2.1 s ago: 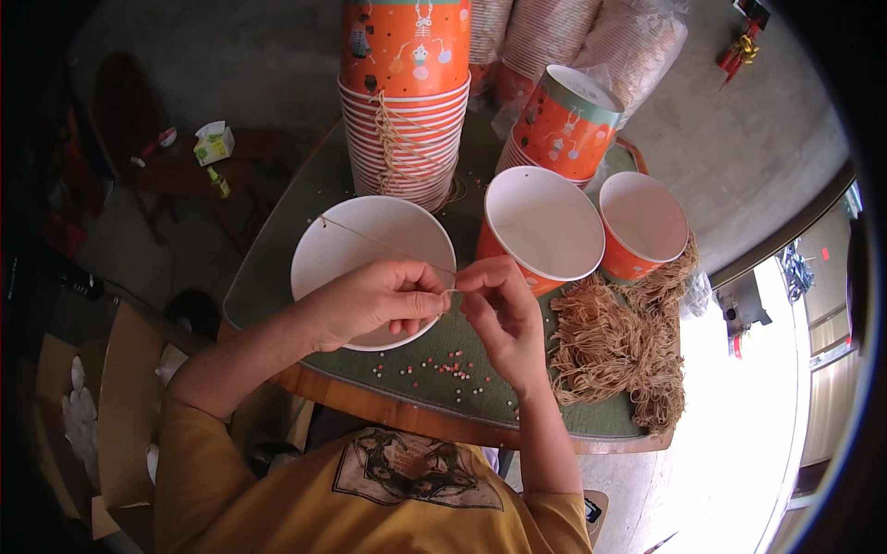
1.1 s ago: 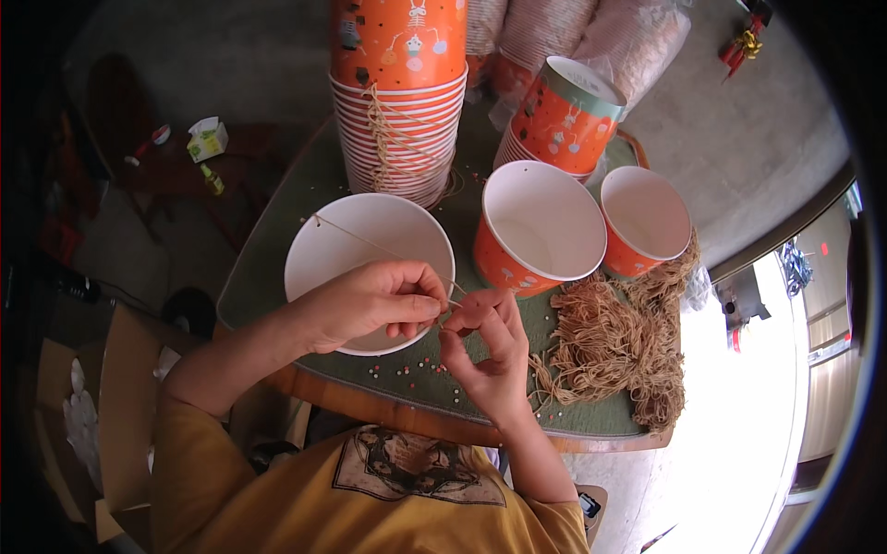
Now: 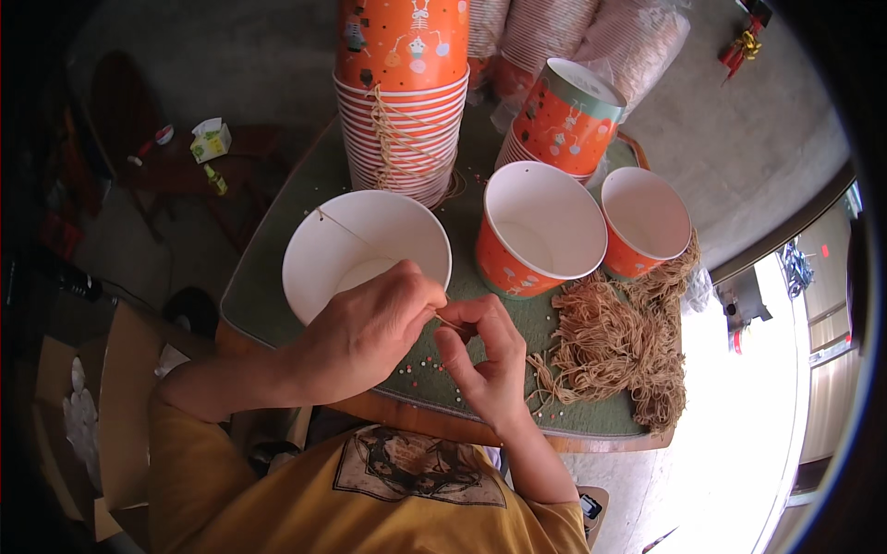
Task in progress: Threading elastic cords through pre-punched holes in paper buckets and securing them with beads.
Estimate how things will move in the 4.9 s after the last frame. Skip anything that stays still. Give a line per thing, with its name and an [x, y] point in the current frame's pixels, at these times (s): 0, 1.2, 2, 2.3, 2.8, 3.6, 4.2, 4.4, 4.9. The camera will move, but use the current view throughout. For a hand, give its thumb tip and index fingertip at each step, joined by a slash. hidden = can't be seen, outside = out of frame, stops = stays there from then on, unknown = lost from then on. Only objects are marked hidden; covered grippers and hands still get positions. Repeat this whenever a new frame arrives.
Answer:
tan elastic cord: [377, 248] [387, 261] [384, 265] [381, 260] [379, 265] [374, 258] [382, 261] [382, 264] [374, 259]
left hand: [423, 315]/[432, 305] [417, 327]/[426, 314] [415, 324]/[430, 309] [412, 327]/[431, 306] [417, 321]/[417, 310] [422, 320]/[427, 279] [426, 321]/[436, 282] [428, 325]/[435, 297] [409, 318]/[421, 309]

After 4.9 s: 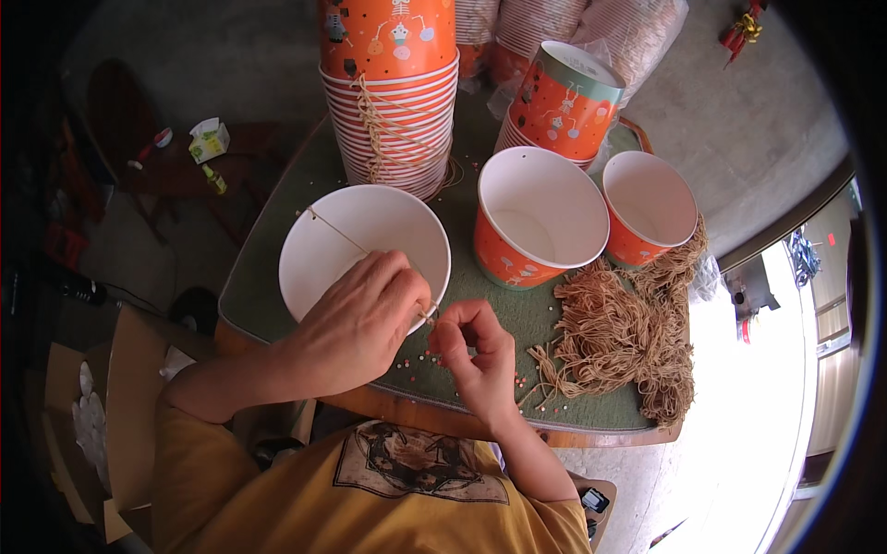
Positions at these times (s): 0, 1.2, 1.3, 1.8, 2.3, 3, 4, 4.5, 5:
orange paper bucket: [364, 258] [381, 258] [379, 260] [407, 253] [390, 267] outside [396, 7] [388, 24] [388, 24]
orange paper bucket: [539, 217] [539, 217] [539, 217] [539, 217] [539, 217] [539, 217] [539, 217] [542, 218] [518, 228]
tan elastic cord: [366, 252] [410, 294] [408, 291] [424, 286] [420, 231] outside [369, 85] hidden hidden
left hand: [403, 312]/[414, 303] [399, 355]/[409, 347] [396, 350]/[408, 345] [373, 322]/[382, 323] [320, 306]/[300, 262] outside [371, 41]/outside [464, 171]/[504, 162] [462, 267]/[484, 259]
right hand: [440, 325]/[442, 326] [420, 378]/[423, 363] [416, 377]/[418, 362] [403, 380]/[402, 375] [471, 261]/[473, 254] outside [456, 10]/[463, 11] [610, 171]/[591, 162] [572, 358]/[578, 356]

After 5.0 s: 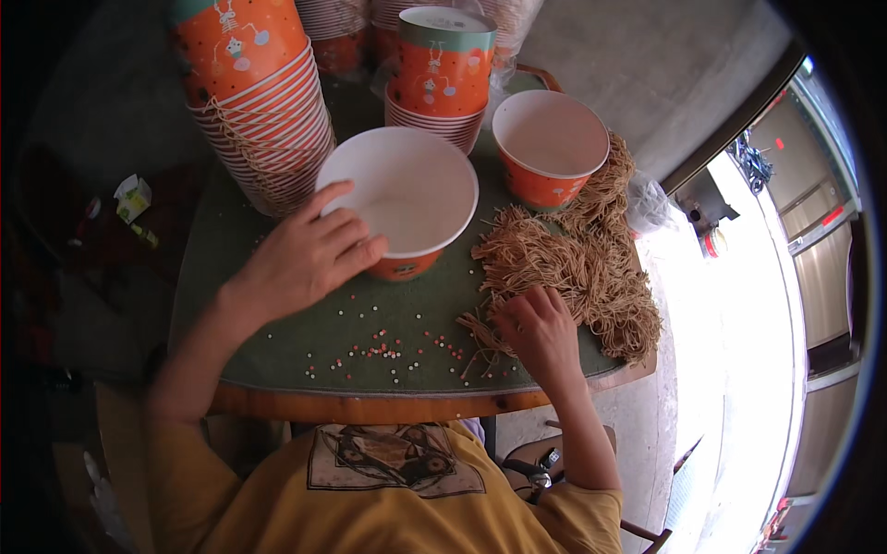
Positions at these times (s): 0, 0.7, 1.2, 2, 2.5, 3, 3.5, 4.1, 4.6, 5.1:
orange paper bucket: [398, 201] [374, 223] [356, 237] [343, 240] [338, 234] [344, 232] [351, 233] [334, 235] stops
tan elastic cord: hidden [477, 348] [426, 370] [349, 351] [377, 303] [384, 298] [391, 295] [403, 274] [405, 268] [411, 248]
left hand: [355, 256]/[374, 241] [324, 287]/[333, 266] [363, 317]/[380, 282] [327, 355]/[321, 346] [349, 304]/[366, 284] [358, 302]/[384, 278] [383, 291]/[386, 285] [389, 277]/[396, 259] [402, 277]/[409, 261] [408, 269]/[413, 270]
right hand: [509, 316]/[515, 313] [498, 310]/[499, 305] [318, 412]/[317, 432] [359, 357]/[360, 368] [391, 314]/[393, 313] [391, 306]/[398, 302] [395, 302]/[403, 301] [404, 280]/[407, 274] [419, 267]/[410, 265] [433, 236]/[416, 231]

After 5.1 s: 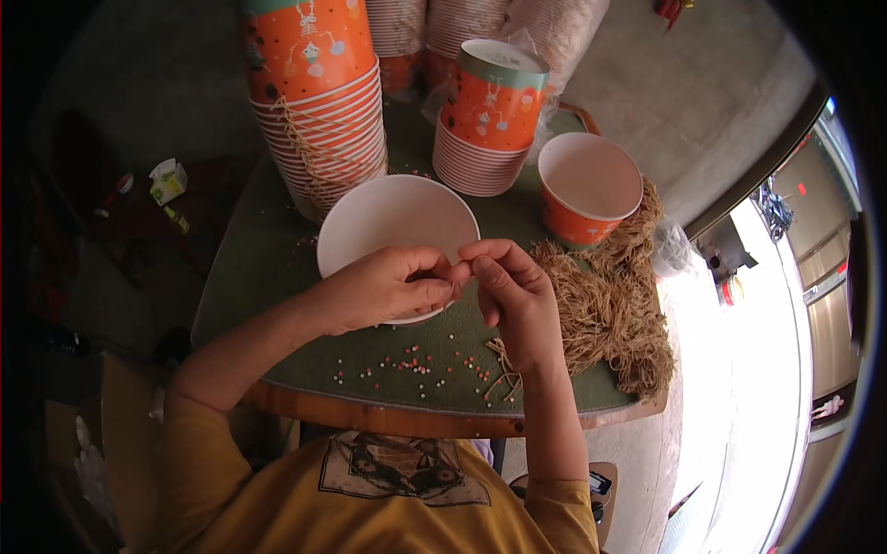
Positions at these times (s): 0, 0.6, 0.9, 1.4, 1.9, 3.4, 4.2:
tan elastic cord: [459, 270] [460, 284] [455, 289] [451, 297] [446, 295] [446, 296] [437, 295]
left hand: [454, 289]/[457, 291] [454, 285]/[453, 293] [448, 282]/[454, 285] [435, 293]/[449, 277] [438, 294]/[461, 270] [430, 297]/[438, 281] [427, 294]/[428, 286]
right hand: [481, 262]/[465, 255] [450, 304]/[464, 305] [441, 306]/[449, 303] [472, 303]/[483, 280] [447, 308]/[461, 300] [451, 302]/[457, 300] [443, 306]/[449, 304]

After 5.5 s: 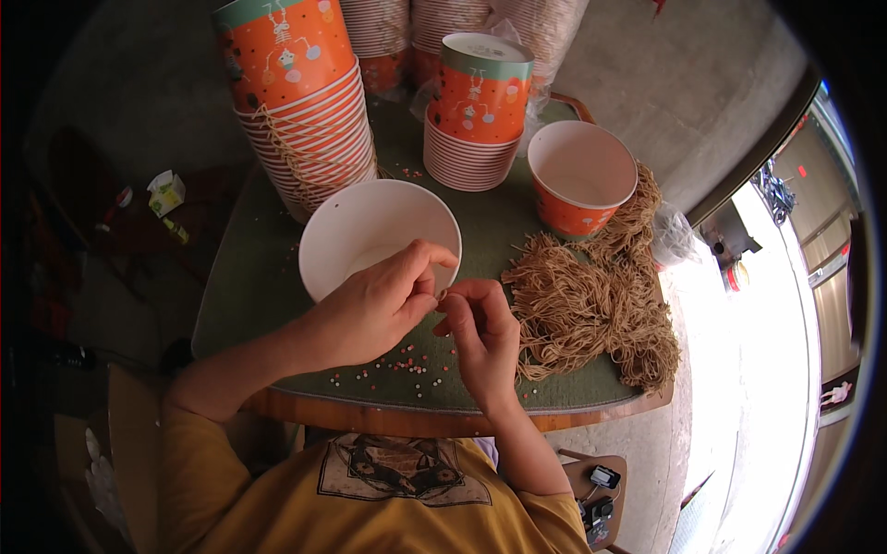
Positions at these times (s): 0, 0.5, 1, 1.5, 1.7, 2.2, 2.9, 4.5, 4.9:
orange paper bucket: [380, 251] [380, 251] [380, 251] [378, 254] [374, 255] [401, 245] [392, 243] [349, 266] [349, 266]
tan elastic cord: [442, 295] [430, 303] [424, 310] [415, 334] [406, 350] [369, 360] [413, 355] [423, 246] [423, 246]
left hand: [426, 303]/[443, 271] [419, 296]/[421, 288] [420, 295]/[421, 289] [395, 345]/[399, 332] [390, 357]/[396, 341] [372, 307]/[387, 310] [448, 354]/[445, 301] [411, 366]/[402, 373] [377, 347]/[372, 338]
right hand: [448, 302]/[450, 297] [438, 316]/[440, 317] [423, 331]/[427, 332] [415, 360]/[402, 360] [399, 388]/[386, 386] [373, 412]/[367, 405] [446, 431]/[436, 418] [426, 367]/[418, 344] [417, 347]/[427, 345]

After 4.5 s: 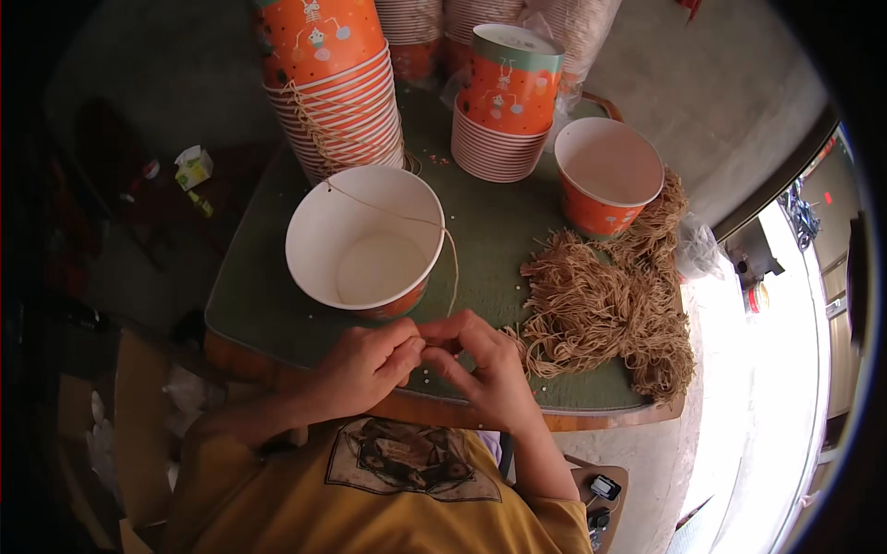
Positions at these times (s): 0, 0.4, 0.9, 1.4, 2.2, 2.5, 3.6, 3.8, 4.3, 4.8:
tan elastic cord: [442, 229] [443, 229] [439, 227] [437, 226] [436, 228] [432, 223] [430, 217] [424, 227] [422, 235] [431, 225]
left hand: [420, 348]/[411, 355] [387, 324]/[381, 315] [381, 308]/[387, 285] [380, 308]/[389, 284] [396, 289]/[404, 275] [399, 283]/[400, 279] [415, 262]/[429, 254] [418, 264]/[429, 259] [429, 260]/[438, 257] [434, 267]/[439, 273]
right hand: [436, 350]/[429, 326] [429, 330]/[438, 329] [422, 312]/[434, 313] [417, 310]/[429, 310] [416, 294]/[420, 301] unknown

